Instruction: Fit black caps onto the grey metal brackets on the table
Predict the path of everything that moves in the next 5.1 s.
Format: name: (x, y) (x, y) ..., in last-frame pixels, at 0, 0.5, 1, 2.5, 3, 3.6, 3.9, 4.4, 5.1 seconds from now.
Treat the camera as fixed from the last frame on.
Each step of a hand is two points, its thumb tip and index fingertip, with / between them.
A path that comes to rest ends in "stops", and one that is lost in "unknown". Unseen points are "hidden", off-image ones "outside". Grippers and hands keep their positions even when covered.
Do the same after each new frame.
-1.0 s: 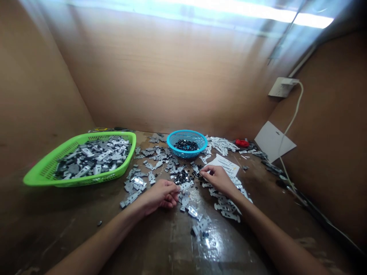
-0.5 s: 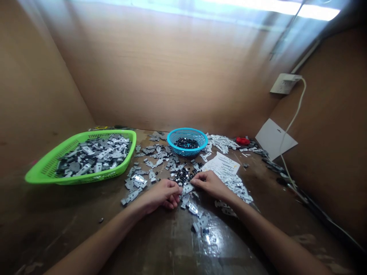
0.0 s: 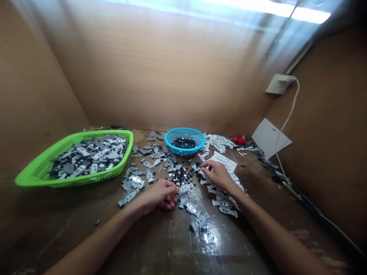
small black cap: hidden hidden hidden hidden (201, 169) (193, 180) (190, 182) stops
right hand: (202, 170)/(200, 170) (199, 176)/(197, 176) (185, 187)/(184, 188) (209, 181)/(208, 183) (206, 168)/(203, 170) (195, 180)/(195, 180) (193, 182)/(193, 182) (192, 183)/(192, 183) (193, 181)/(193, 185)

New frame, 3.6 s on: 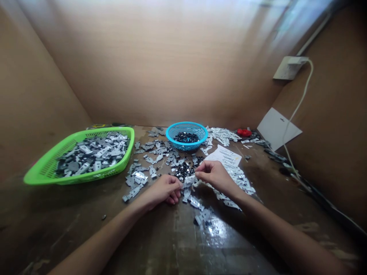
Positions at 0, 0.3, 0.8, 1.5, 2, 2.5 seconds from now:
grey metal bracket: (189, 181) (188, 182) (187, 183) (187, 180) (186, 180) (182, 184)
right hand: (198, 175)/(197, 174) (195, 177)/(195, 177) (194, 178)/(194, 178) (195, 175)/(195, 180) (193, 176)/(196, 181) (188, 177)/(186, 181)

